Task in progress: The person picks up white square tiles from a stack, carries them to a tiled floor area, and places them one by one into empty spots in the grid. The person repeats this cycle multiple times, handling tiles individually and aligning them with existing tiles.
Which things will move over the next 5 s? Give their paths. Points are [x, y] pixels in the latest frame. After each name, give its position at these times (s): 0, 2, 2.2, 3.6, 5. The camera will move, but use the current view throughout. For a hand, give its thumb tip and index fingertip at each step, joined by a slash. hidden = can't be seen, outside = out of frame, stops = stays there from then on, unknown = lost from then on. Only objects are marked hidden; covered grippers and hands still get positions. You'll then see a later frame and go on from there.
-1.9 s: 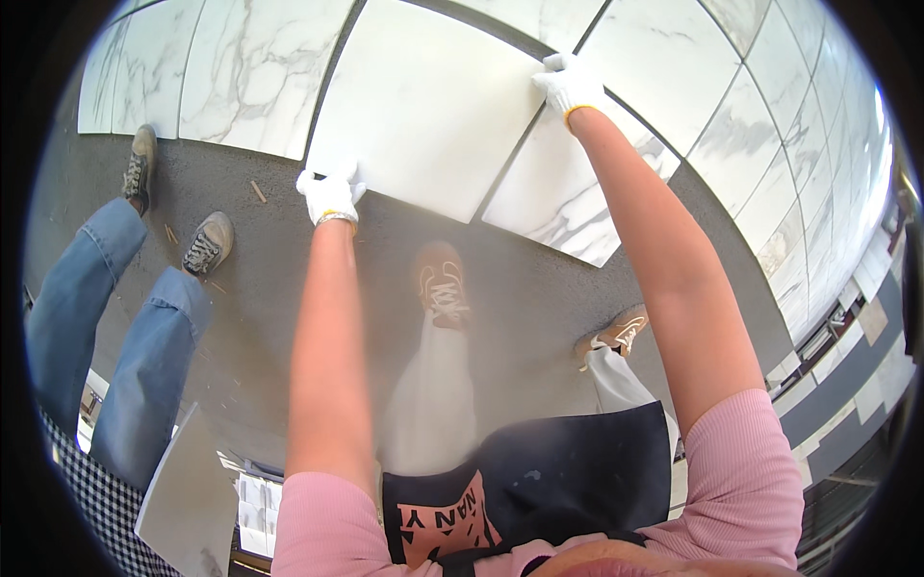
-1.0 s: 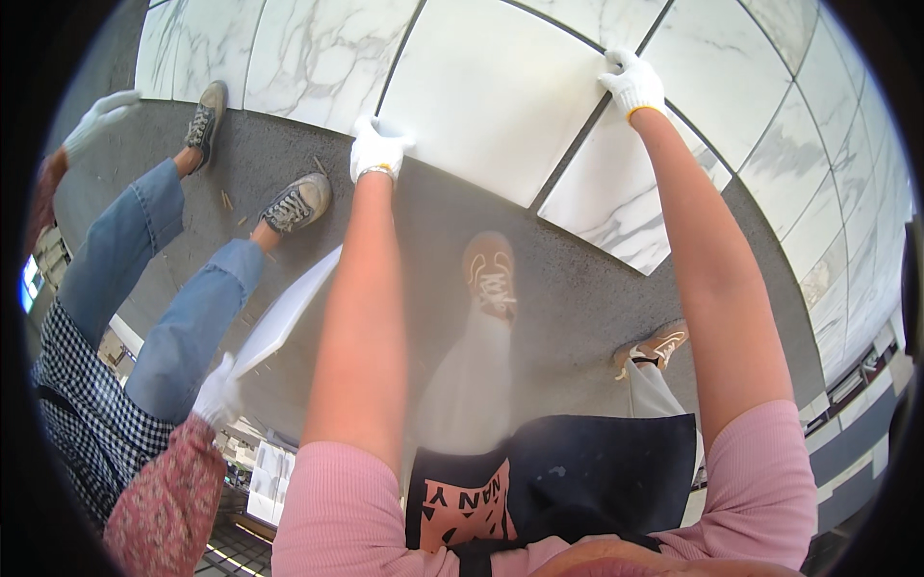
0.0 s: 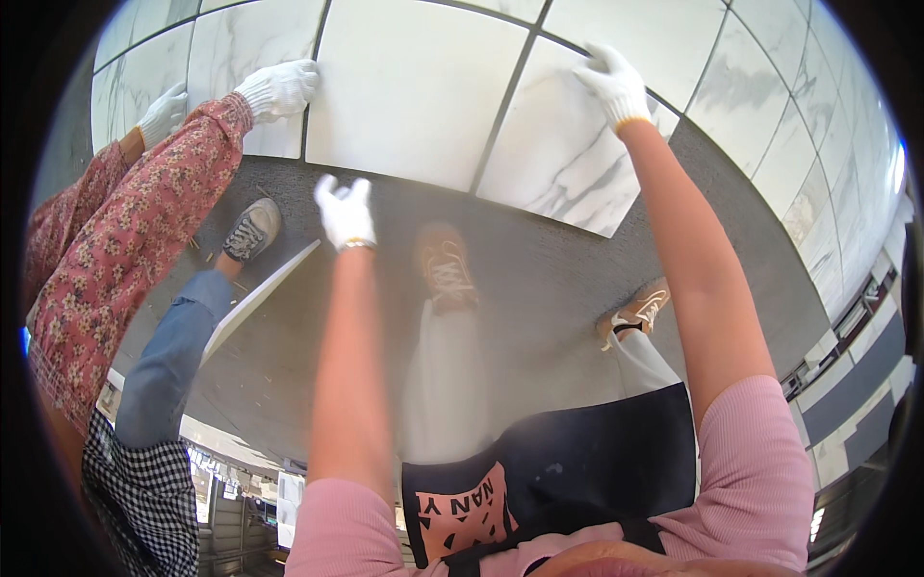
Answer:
left hand: [366, 183]/[332, 178] [409, 358]/[379, 336] [390, 420]/[365, 397] [361, 476]/[347, 433] [662, 485]/[666, 479]
right hand: [575, 71]/[588, 48] [656, 351]/[662, 323] [669, 381]/[674, 351] [588, 510]/[596, 491] [502, 528]/[500, 520]

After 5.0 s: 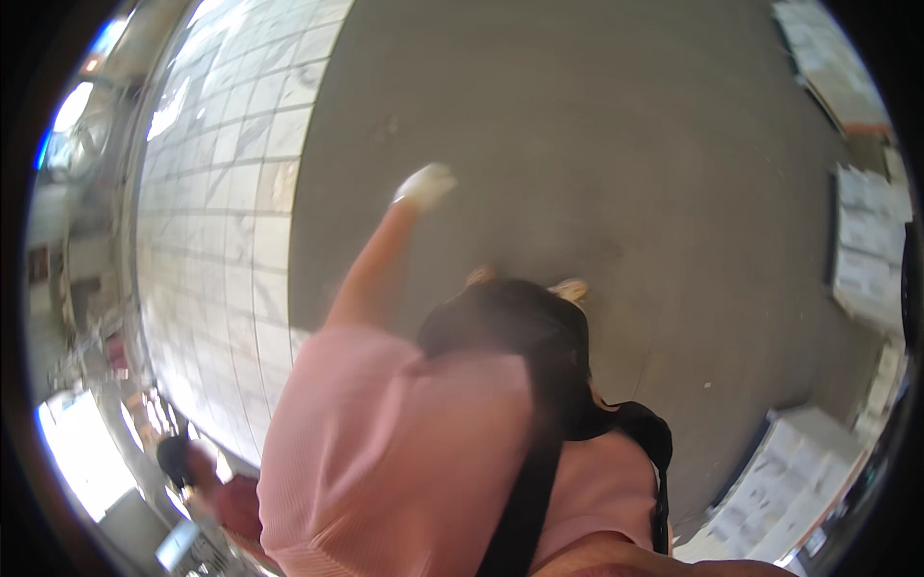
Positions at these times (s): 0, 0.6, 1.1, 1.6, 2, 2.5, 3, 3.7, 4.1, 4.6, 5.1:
left hand: [452, 192]/[456, 179] [513, 272]/[504, 271] [553, 253]/[542, 255] [626, 308]/[605, 305] [599, 421]/[600, 422] [510, 445]/[508, 444] [442, 430]/[450, 428] [312, 433]/[323, 431] [290, 434]/[301, 432] [325, 414]/[332, 413] [334, 389]/[346, 383]
right hand: [641, 381]/[644, 372] [794, 254]/[792, 251] [790, 161]/[785, 153] [735, 200]/[727, 192] [659, 137]/[645, 124] [557, 174]/[543, 168] [345, 186]/[345, 182] [267, 268]/[272, 259] [234, 320]/[241, 313] [290, 372]/[297, 364] [295, 372]/[289, 373]

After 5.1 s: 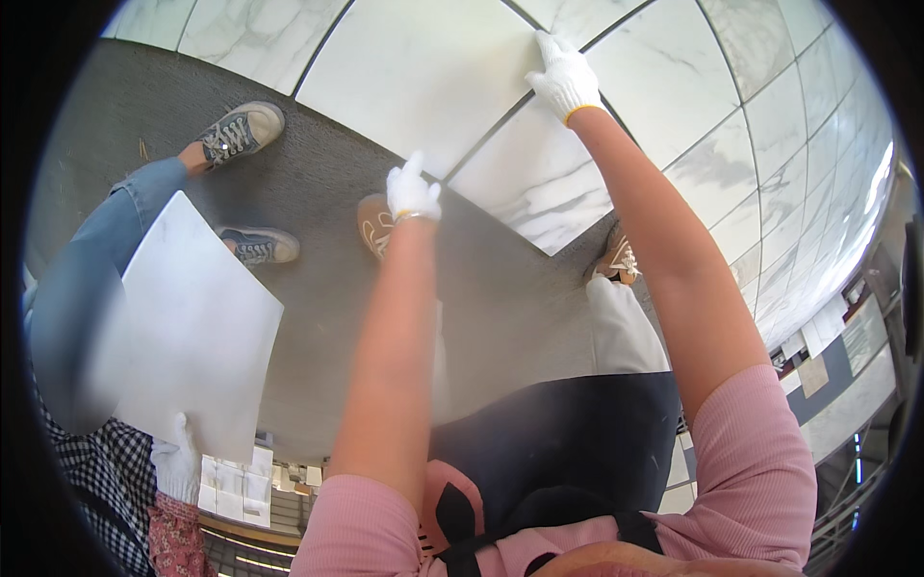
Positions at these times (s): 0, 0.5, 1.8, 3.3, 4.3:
plain white square tile: [419, 75] [418, 84] outside outside [339, 561]
left hand: [415, 152]/[412, 161] [397, 151]/[405, 153] outside outside [366, 557]/[364, 551]
right hand: [533, 72]/[541, 34] [520, 33]/[530, 31] outside outside [312, 557]/[313, 553]

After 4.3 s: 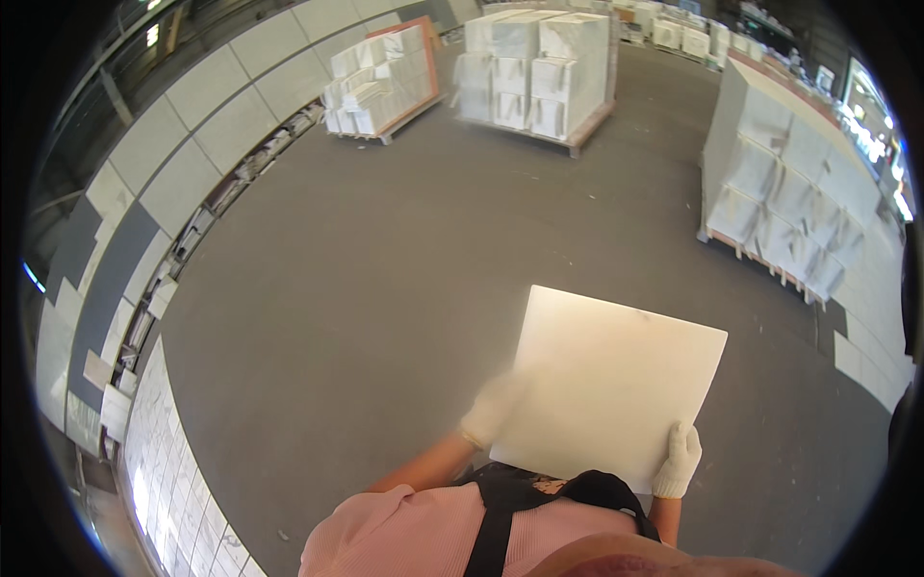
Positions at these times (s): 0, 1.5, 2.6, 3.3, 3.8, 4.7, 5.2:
plain white square tile: [606, 387] [680, 79] [736, 73] [744, 79] [739, 66] hidden hidden
left hand: [520, 388]/[526, 380] [637, 82]/[640, 90] [718, 63]/[719, 71] [730, 69]/[730, 75] [728, 65]/[731, 73] [717, 105]/[718, 112] [702, 97]/[703, 107]
right hand: [679, 423]/[668, 424] [701, 88]/[703, 96] [759, 74]/[763, 81] [767, 83]/[771, 88] [742, 66]/[745, 69] [610, 128]/[605, 128] [619, 126]/[615, 129]

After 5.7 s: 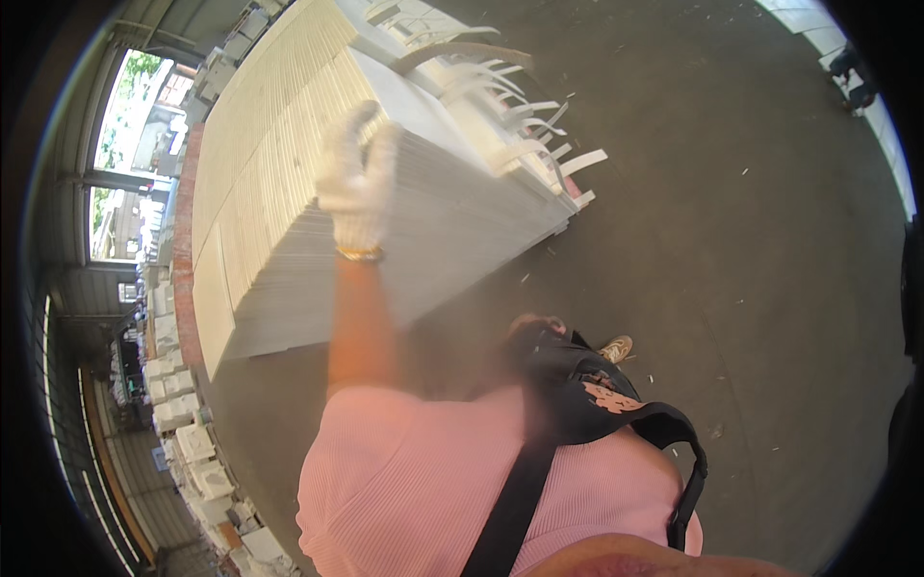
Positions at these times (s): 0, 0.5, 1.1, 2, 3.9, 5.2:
white square tile with faint gray veins: [411, 104] [411, 104] [411, 104] [406, 101] [611, 30] [688, 34]
left hand: [391, 132]/[373, 113] [345, 141]/[343, 136] [342, 154]/[330, 150] [377, 165]/[357, 192] [538, 4]/[543, 16] outside
right hand: [657, 463]/[658, 466] [722, 319]/[719, 318] [702, 181]/[700, 186] [424, 49]/[393, 44] [685, 2]/[660, 5] [745, 27]/[720, 29]

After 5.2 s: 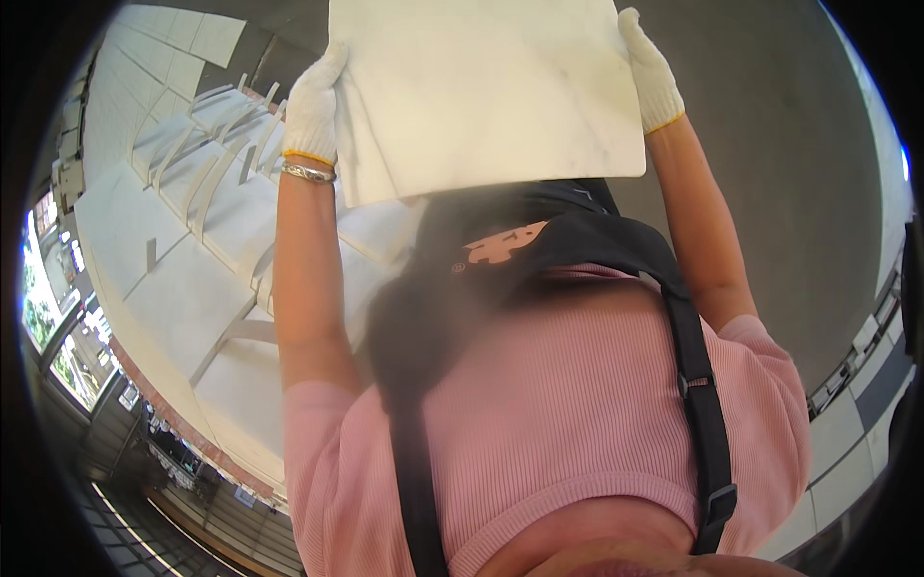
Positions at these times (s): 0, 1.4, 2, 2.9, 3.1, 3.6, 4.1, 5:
white square tile with faint gray veins: [488, 79] outside hidden hidden hidden hidden hidden hidden
left hand: [338, 47]/[362, 46] outside unknown
right hand: [631, 15]/[569, 16] outside unknown

